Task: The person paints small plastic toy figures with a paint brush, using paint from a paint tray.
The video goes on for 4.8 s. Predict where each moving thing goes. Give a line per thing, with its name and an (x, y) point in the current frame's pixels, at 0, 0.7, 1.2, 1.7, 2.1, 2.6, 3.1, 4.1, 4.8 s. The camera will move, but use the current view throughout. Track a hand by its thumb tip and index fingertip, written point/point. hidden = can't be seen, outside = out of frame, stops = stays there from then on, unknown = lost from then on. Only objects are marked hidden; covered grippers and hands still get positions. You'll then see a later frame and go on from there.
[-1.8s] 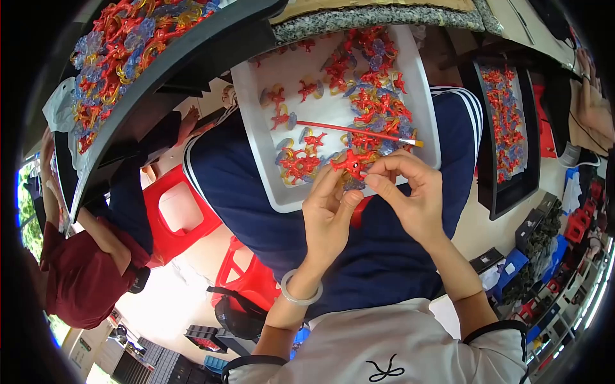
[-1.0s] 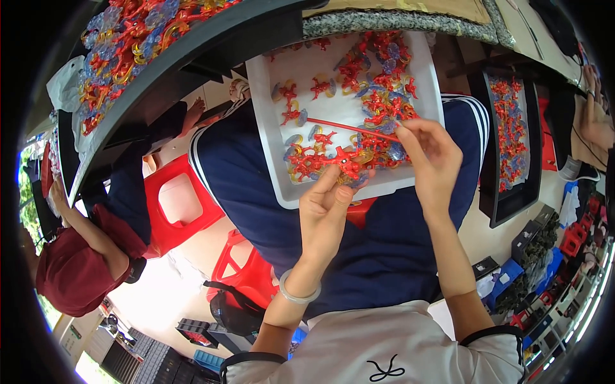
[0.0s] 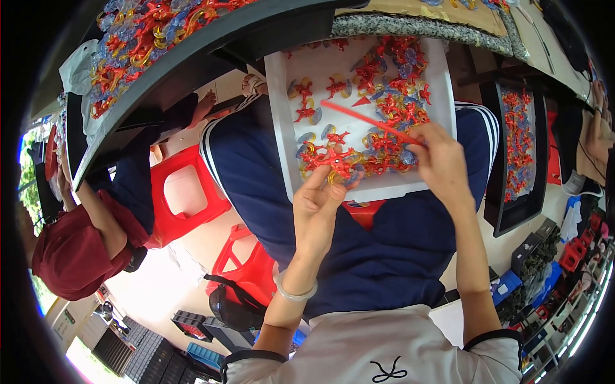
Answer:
red-handled paint brush: (382, 126) (488, 202) (483, 221) (483, 227) (489, 211) (477, 229) (476, 236) (487, 225) (476, 235)
red toy figure on blue base: (337, 162) (367, 169) stops
left hand: (343, 183)/(337, 155) (374, 194)/(367, 170) (376, 192)/(368, 167) (376, 194)/(365, 167) (371, 189)/(368, 165) (370, 193)/(369, 166) (371, 192)/(364, 165) (368, 188)/(363, 163) (373, 193)/(365, 165)
right hand: (418, 145)/(419, 138) (428, 189)/(451, 185) (417, 197)/(447, 194) (415, 200)/(444, 198) (424, 192)/(449, 189) (417, 203)/(446, 209) (413, 206)/(442, 209) (414, 194)/(441, 198) (408, 207)/(437, 208)

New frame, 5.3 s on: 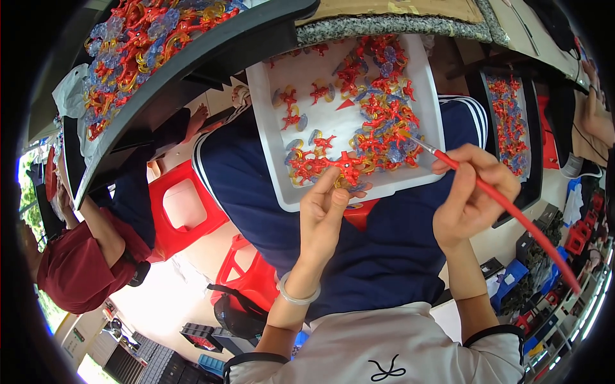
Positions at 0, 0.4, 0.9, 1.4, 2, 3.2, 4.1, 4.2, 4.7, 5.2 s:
red-handled paint brush: (500, 199) (372, 111) (367, 129) (349, 113) stops
red toy figure on blue base: (348, 171) (351, 171) (351, 169) (349, 173) (333, 171) (332, 176) (342, 173) (343, 173) (361, 156) (381, 159)
small piece of yellow tape: hidden hidden hidden hidden hidden outside outside outside (384, 160) (379, 166)
left hand: (344, 188)/(348, 162) (345, 189)/(350, 162) (347, 189)/(344, 163) (347, 193)/(349, 170) (338, 189)/(338, 167) (334, 196)/(334, 172) (344, 193)/(347, 167) (346, 193)/(347, 167) (366, 182)/(356, 154) (381, 185)/(377, 148)
right hand: (457, 170)/(480, 170) (381, 144)/(384, 128) (393, 135)/(395, 117) (510, 45)/(504, 56) unknown

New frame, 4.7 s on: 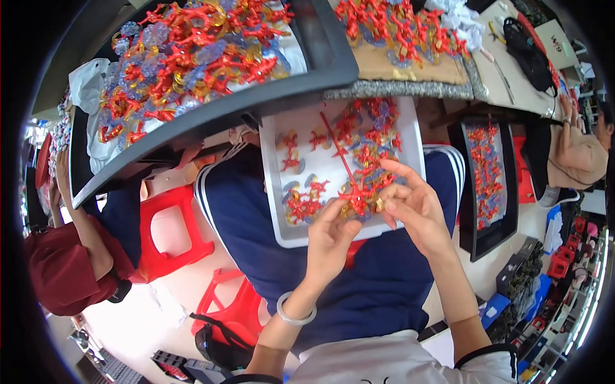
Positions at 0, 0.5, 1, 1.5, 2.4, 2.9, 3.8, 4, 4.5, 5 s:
red-handled paint brush: (341, 156) (341, 156) (341, 156) (341, 156) (341, 156) (341, 156) (340, 153) (345, 159) (456, 223) (441, 262)
red toy figure on blue base: (358, 200) (374, 203) (369, 209) (431, 173) hidden hidden hidden hidden hidden hidden
red toy figure on blue base: (316, 186) (316, 186) (316, 186) (316, 186) (316, 186) (316, 186) (316, 186) (316, 186) (312, 182) (354, 225)
small piece of yellow tape: (380, 204) (374, 209) (369, 213) hidden hidden hidden hidden hidden hidden hidden
left hand: (362, 222)/(354, 198) (373, 226)/(372, 194) (373, 233)/(365, 205) (362, 228)/(335, 184) (293, 188)/(285, 162) (273, 190)/(268, 168) (300, 183)/(303, 174) (313, 183)/(309, 171) (313, 184)/(306, 170) (362, 238)/(355, 216)
right hand: (385, 204)/(383, 165) (377, 210)/(383, 180) (375, 215)/(377, 187) (427, 175)/(427, 163) (509, 92)/(519, 73) unknown

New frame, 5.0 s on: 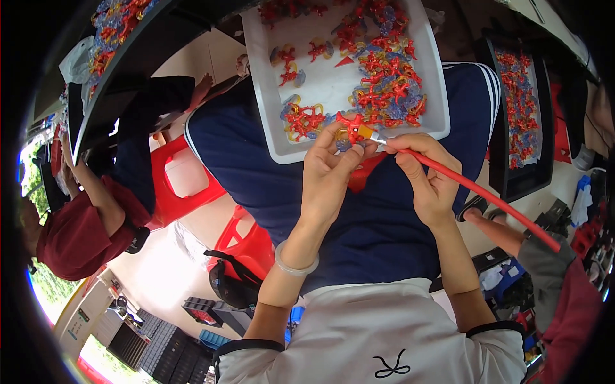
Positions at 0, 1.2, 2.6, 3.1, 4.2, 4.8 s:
red-handled paint brush: (461, 180) (471, 91) (427, 197) (432, 199) (514, 214) (523, 199)
red toy figure on blue base: (352, 130) (368, 151) (361, 167) (360, 167) (476, 143) (533, 158)
left hand: (362, 146)/(354, 120) (369, 163)/(367, 142) (334, 142)/(362, 158) (333, 140)/(360, 158) (449, 130)/(457, 134) (383, 94)/(391, 91)
right hand: (396, 157)/(393, 142) (405, 123)/(399, 126) (380, 163)/(406, 169) (381, 157)/(410, 163) (499, 153)/(512, 168) (537, 158)/(534, 173)

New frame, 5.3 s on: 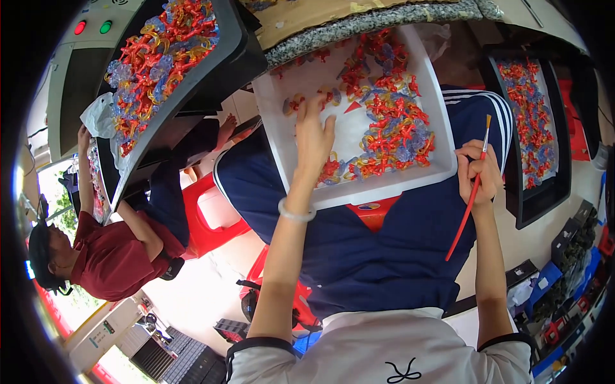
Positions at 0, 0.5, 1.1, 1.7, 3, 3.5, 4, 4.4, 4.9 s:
red-handled paint brush: (475, 190) (466, 202) (425, 224) (428, 233) (460, 221) (453, 236) (466, 186) (490, 156) (488, 178)
red toy figure on blue base: (329, 98) (350, 124) (370, 188) (364, 200) (355, 206) (356, 207) (356, 202) (364, 211) (361, 208)
left hand: (332, 118)/(327, 99) (357, 145)/(352, 112) (356, 191)/(356, 176) (355, 187)/(364, 187) (367, 206)/(357, 193) (369, 210)/(365, 193) (358, 199)/(371, 189) (350, 208)/(382, 203) (360, 216)/(379, 197)
right hand: (462, 153)/(474, 173) (435, 162)/(452, 167) (384, 192)/(410, 189) (381, 188)/(406, 190) (393, 205)/(389, 197) (393, 216)/(384, 208) (406, 198)/(397, 200) (398, 188)/(401, 193) (404, 187)/(405, 190)

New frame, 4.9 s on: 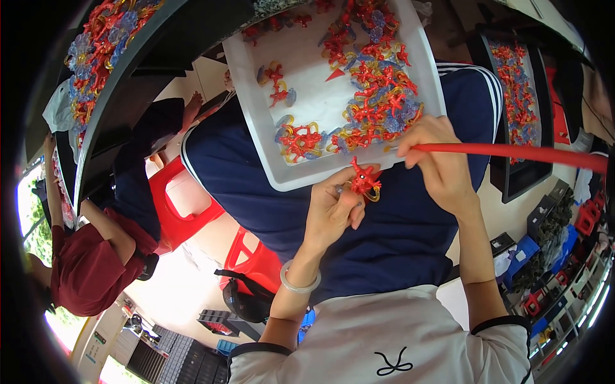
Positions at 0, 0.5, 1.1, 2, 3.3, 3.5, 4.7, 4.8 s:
red-handled paint brush: (498, 151) (469, 203) (485, 186) (332, 112) (335, 99) stops
red toy figure on blue base: (362, 181) (354, 168) (352, 165) (334, 162) (320, 155) (338, 160) (351, 170) (351, 173)
small red cone-shaped toy part: (335, 74) (335, 74) (335, 74) (335, 74) (340, 95) (346, 164) (351, 179) (355, 180)
left hand: (362, 192)/(375, 169) (376, 185)/(358, 149) (374, 184)/(355, 155) (358, 176)/(335, 152) (336, 173)/(316, 150) (355, 183)/(327, 156) (369, 193)/(342, 162) (369, 194)/(343, 162)
right hand: (410, 158)/(410, 161) (403, 187)/(401, 185) (416, 166)/(406, 168) (344, 131)/(365, 133) (352, 113)/(351, 103) (360, 164)/(359, 153) (368, 173)/(366, 170) (376, 173)/(371, 169)

